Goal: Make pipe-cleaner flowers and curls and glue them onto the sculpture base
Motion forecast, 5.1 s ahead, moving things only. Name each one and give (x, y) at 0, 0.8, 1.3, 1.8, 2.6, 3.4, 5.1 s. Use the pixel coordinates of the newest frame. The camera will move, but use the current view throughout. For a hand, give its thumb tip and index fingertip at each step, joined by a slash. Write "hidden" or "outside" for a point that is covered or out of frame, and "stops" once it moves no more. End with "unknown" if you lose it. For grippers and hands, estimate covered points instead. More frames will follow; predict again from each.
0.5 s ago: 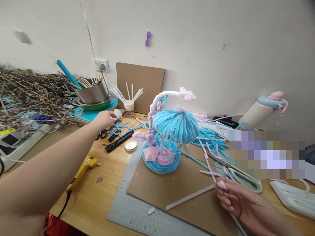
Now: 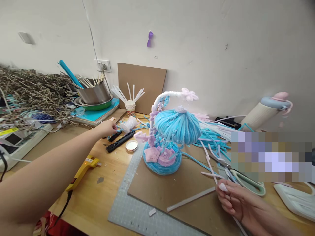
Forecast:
blue pipe-cleaner curl: hidden hidden (109, 110) (136, 150) hidden hidden hidden
small pale pink pipe-cleaner flower: (223, 187) (223, 189) (223, 187) (227, 190) (230, 196) (224, 190) (212, 202)
white spool of bead string: (130, 124) (130, 124) (130, 124) (130, 124) (130, 124) (141, 120) (123, 113)
left hand: (118, 132)/(116, 131) (124, 122)/(122, 123) (113, 111)/(110, 109) (140, 151)/(138, 149) (154, 155)/(150, 154) (137, 125)/(137, 119) unknown
right hand: (222, 186)/(219, 187) (222, 187)/(221, 189) (223, 187)/(220, 188) (226, 188)/(224, 189) (231, 195)/(228, 196) (224, 189)/(222, 189) (214, 202)/(216, 206)

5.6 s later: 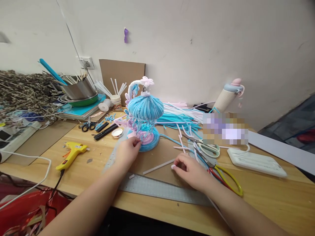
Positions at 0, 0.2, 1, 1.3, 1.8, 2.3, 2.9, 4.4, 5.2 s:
small pale pink pipe-cleaner flower: (173, 167) (173, 167) (173, 168) (172, 169) (174, 161) (167, 139) (162, 140) (175, 169) (174, 168)
left hand: (140, 142)/(140, 142) (135, 140)/(133, 143) (140, 141)/(139, 145) (135, 138)/(133, 139) (143, 150)/(144, 146) (128, 145)/(126, 133) (130, 141)/(130, 132) (139, 143)/(139, 144) (147, 172)/(148, 173)
right hand: (174, 166)/(175, 168) (174, 166)/(176, 169) (173, 168)/(175, 171) (173, 169)/(175, 170) (173, 162)/(175, 163) (168, 139)/(166, 140) (162, 138)/(162, 138) (183, 172)/(177, 176) (142, 170)/(142, 169)

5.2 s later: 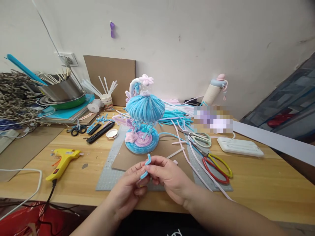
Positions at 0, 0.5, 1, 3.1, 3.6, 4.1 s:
yellow hot glue gun: (64, 161) (62, 158) (88, 167) hidden hidden (91, 173)
blue pipe-cleaner curl: (146, 167) (151, 162) (151, 160) (152, 166) stops
left hand: (150, 168)/(150, 170) (65, 163)/(63, 162) (97, 181)/(96, 175) unknown
right hand: (145, 167)/(144, 166) (151, 161)/(153, 158) (152, 160)/(154, 158) (153, 168)/(153, 164) (153, 169)/(152, 165) (152, 167)/(153, 162)

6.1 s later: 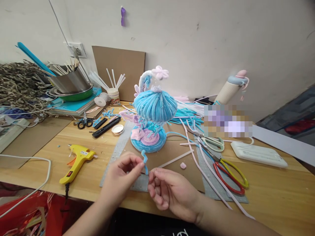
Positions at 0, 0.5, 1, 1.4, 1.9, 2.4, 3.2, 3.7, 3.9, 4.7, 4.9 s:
blue pipe-cleaner curl: (145, 162) (137, 139) (139, 136) (140, 138) (140, 135) hidden hidden hidden hidden hidden hidden
small pale pink pipe-cleaner flower: (183, 165) (183, 165) (183, 165) (183, 165) (183, 165) (183, 165) (183, 165) (183, 165) (183, 165) (183, 151) (187, 155)
left hand: (145, 162)/(143, 166) (140, 142)/(140, 144) (140, 141)/(141, 141) (141, 140)/(141, 141) (137, 136)/(138, 136) (140, 139)/(145, 137) (141, 136)/(143, 136) (133, 135)/(136, 136) (132, 140)/(134, 140) (187, 153)/(183, 152) (190, 157)/(183, 157)
right hand: (153, 171)/(151, 180) (151, 183)/(151, 186) (152, 184)/(151, 187) (151, 183)/(151, 187) (151, 183)/(151, 187) (151, 184)/(151, 187) (150, 185)/(151, 188) (155, 188)/(157, 192) (188, 187)/(195, 198) (191, 152)/(187, 151) (190, 153)/(187, 154)

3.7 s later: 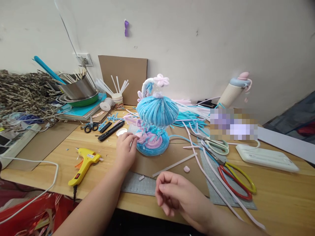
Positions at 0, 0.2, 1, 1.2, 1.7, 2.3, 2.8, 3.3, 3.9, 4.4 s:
small pale pink pipe-cleaner flower: (187, 169) (187, 169) (186, 154) (190, 158) (190, 155) (192, 157) (193, 160) (192, 159) (188, 158) (188, 160)
left hand: (137, 139)/(140, 140) (136, 144)/(138, 143) (190, 156)/(186, 156) (194, 161)/(187, 160) (189, 157)/(188, 160) (193, 157)/(190, 161) (195, 157)/(193, 162) (194, 156)/(193, 161) (194, 159)/(189, 157) (192, 159)/(188, 156)
right hand: (159, 190)/(161, 195) (191, 190)/(198, 201) (194, 155)/(190, 155) (193, 156)/(190, 158) (192, 156)/(191, 157) (193, 157)/(195, 162) (193, 158)/(196, 162) (192, 157)/(196, 162) (195, 161)/(192, 162) (194, 161)/(193, 163)

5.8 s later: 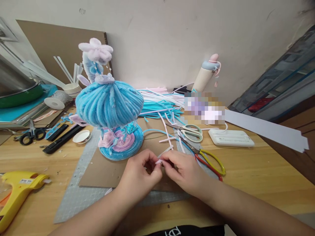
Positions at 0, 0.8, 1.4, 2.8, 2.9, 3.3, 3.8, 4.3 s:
right hand: (163, 163)/(160, 168) (166, 157)/(162, 155) (163, 158)/(165, 160) (162, 165)/(160, 165) (164, 165)/(162, 169) (166, 164)/(163, 168) (165, 164)/(164, 171) (167, 166)/(165, 173)

